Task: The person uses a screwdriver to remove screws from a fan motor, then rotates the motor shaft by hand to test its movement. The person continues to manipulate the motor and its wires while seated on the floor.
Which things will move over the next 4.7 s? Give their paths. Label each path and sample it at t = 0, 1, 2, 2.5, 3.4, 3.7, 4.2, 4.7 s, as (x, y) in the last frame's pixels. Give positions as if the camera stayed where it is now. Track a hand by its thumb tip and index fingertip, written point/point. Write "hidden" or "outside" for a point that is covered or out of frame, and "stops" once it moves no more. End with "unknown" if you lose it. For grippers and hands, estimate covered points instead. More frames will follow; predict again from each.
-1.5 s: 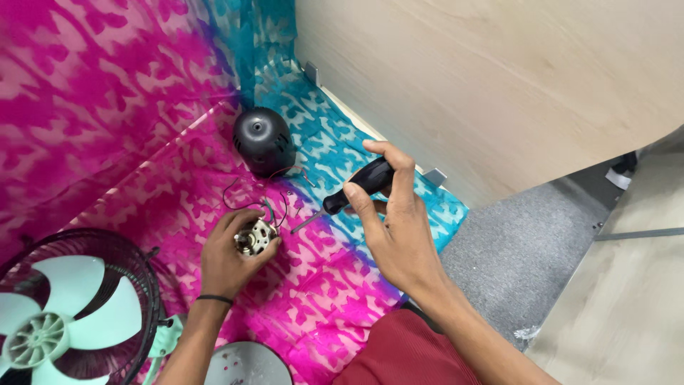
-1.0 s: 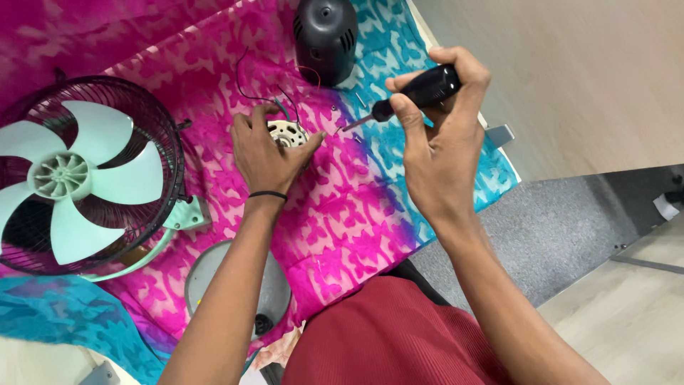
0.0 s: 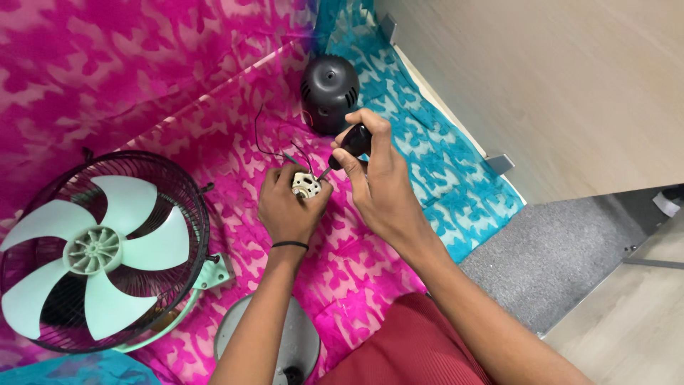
black-handled screwdriver: (346, 149) (314, 151) (333, 148) (327, 152) (325, 163) (321, 174) (331, 163) (333, 169)
left hand: (326, 181)/(303, 172) (320, 179)/(301, 169) (321, 182)/(301, 172) (319, 184)/(302, 167) (331, 189)/(310, 169) (333, 195)/(313, 174) (334, 195)/(314, 173) (328, 200)/(313, 180)
right hand: (339, 153)/(355, 116) (309, 170)/(304, 144) (312, 168)/(318, 170) (302, 172)/(307, 158) (333, 163)/(342, 154) (326, 162)/(335, 155) (329, 153)/(342, 148) (351, 162)/(343, 162)

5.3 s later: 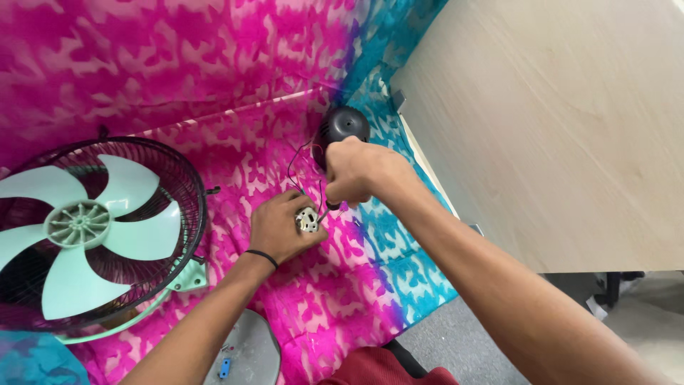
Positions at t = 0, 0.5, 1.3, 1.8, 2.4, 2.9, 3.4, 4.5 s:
black-handled screwdriver: (332, 204) (382, 217) (369, 278) (371, 289) (385, 274) (386, 274) (393, 263) (408, 274)
metal fan motor with wires: (307, 220) (284, 220) (303, 231) stops
left hand: (323, 229)/(312, 212) (307, 227)/(268, 193) (299, 270)/(301, 262) (306, 255)/(312, 253) stops
right hand: (338, 195)/(346, 196) (379, 230)/(378, 206) (370, 291)/(365, 268) (374, 316)/(379, 293) (377, 289)/(386, 261) (377, 286)/(384, 258) (385, 276)/(391, 246) (397, 287)/(402, 252)

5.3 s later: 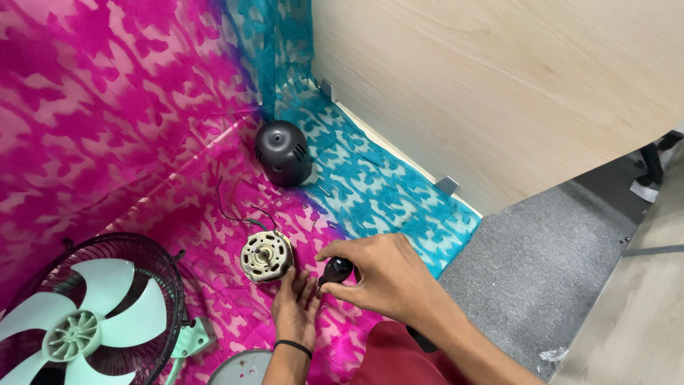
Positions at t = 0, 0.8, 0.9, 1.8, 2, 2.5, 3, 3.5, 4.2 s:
black-handled screwdriver: (335, 272) (278, 238) (263, 236) (215, 271) (212, 269) (214, 279) (192, 286) (191, 278) (202, 280)
metal fan motor with wires: (266, 257) (266, 257) (266, 257) (261, 265) (261, 266) (256, 262) (262, 268) (253, 255) (275, 238)
left hand: (288, 272)/(295, 269) (240, 275)/(244, 266) (247, 277)/(246, 266) (256, 286)/(249, 277) (255, 285)/(250, 276) (258, 283)/(251, 275) (258, 282)/(251, 273) (256, 278)/(251, 268) (254, 269)/(250, 263)
right hand: (329, 288)/(322, 256) (287, 230)/(297, 192) (266, 228)/(275, 190) (213, 280)/(200, 249) (209, 282)/(196, 251) (203, 296)/(220, 264) (185, 302)/(181, 272) (186, 289)/(185, 249) (198, 289)/(214, 263)

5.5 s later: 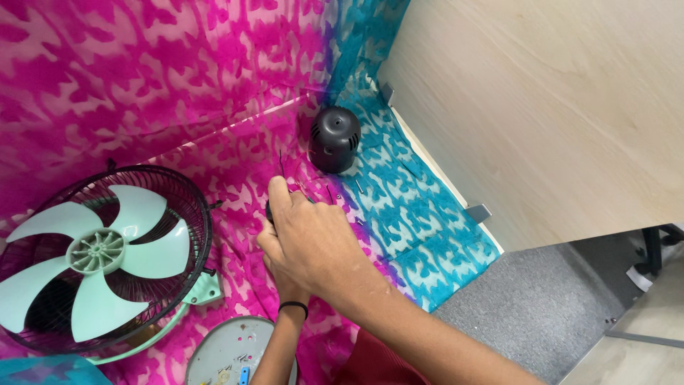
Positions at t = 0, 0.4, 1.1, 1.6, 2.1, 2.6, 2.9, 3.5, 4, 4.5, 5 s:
black-handled screwdriver: (269, 212) (271, 211) (260, 211) (273, 212) (328, 213) (374, 160) (366, 197) (371, 190) (377, 191) (371, 217) (352, 204)
metal fan motor with wires: hidden hidden hidden hidden hidden (323, 225) (315, 218) (334, 215) (338, 223) (336, 250) (307, 237)
left hand: (313, 230)/(287, 216) (311, 229)/(289, 217) (265, 233)/(292, 215) (274, 236)/(304, 226) (331, 242)/(297, 227) (344, 246)/(308, 199) (337, 223)/(302, 210) (316, 205)/(324, 196) (325, 211)/(331, 204) (325, 239)/(332, 232) (305, 228)/(310, 226)
right hand: (266, 223)/(286, 205) (269, 221)/(287, 205) (249, 222)/(273, 207) (259, 227)/(295, 218) (307, 213)/(326, 210) (341, 181)/(366, 172) (340, 206)/(355, 189) (359, 214)/(353, 206) (362, 210)/(359, 206) (360, 251)/(366, 242) (336, 231)/(337, 223)

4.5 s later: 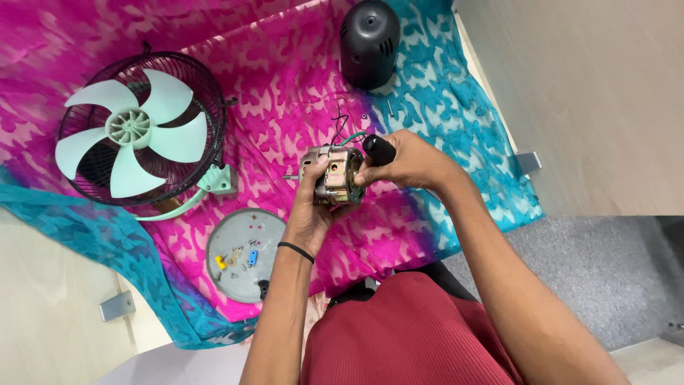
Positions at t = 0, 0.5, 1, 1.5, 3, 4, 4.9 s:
black-handled screwdriver: (379, 151) (362, 131) (352, 113) (352, 122) (335, 89) (308, 114) (290, 117)
metal fan motor with wires: (333, 176) (306, 156) (295, 143) (312, 148) (294, 111) (281, 115) (284, 112)
left hand: (320, 161)/(340, 159) (299, 143)/(315, 146) (258, 148)/(291, 129) (263, 156)/(274, 133) (258, 103)/(287, 88) (300, 126)/(280, 103) (293, 133)/(281, 102)
right hand: (357, 184)/(369, 177) (338, 157)/(343, 149) (321, 141)/(316, 105) (332, 173)/(325, 106) (297, 135)/(303, 70) (286, 127)/(285, 93) (275, 119)/(278, 113)

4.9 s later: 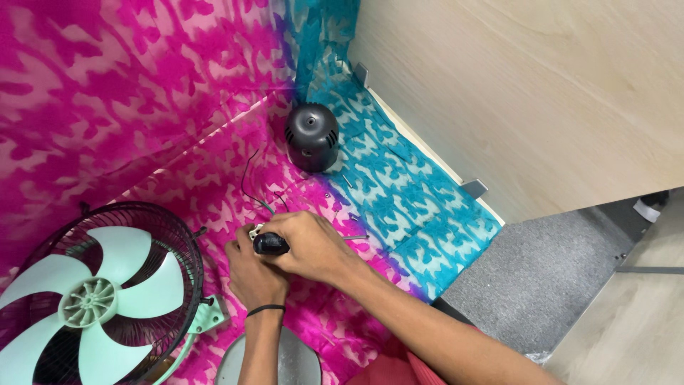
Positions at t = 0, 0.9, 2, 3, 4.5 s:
black-handled screwdriver: (276, 244) (262, 252) (261, 244) (290, 239) (335, 203)
metal fan motor with wires: (256, 232) (253, 237) (256, 248) (270, 220) (268, 235)
left hand: (272, 248)/(250, 225) (283, 247)/(252, 229) (283, 256)/(259, 240) (298, 236)/(269, 209) (287, 235)/(239, 219)
right hand: (264, 254)/(263, 245) (277, 257)/(269, 252) (266, 253)/(263, 241) (290, 248)/(282, 237) (318, 212)/(325, 201)

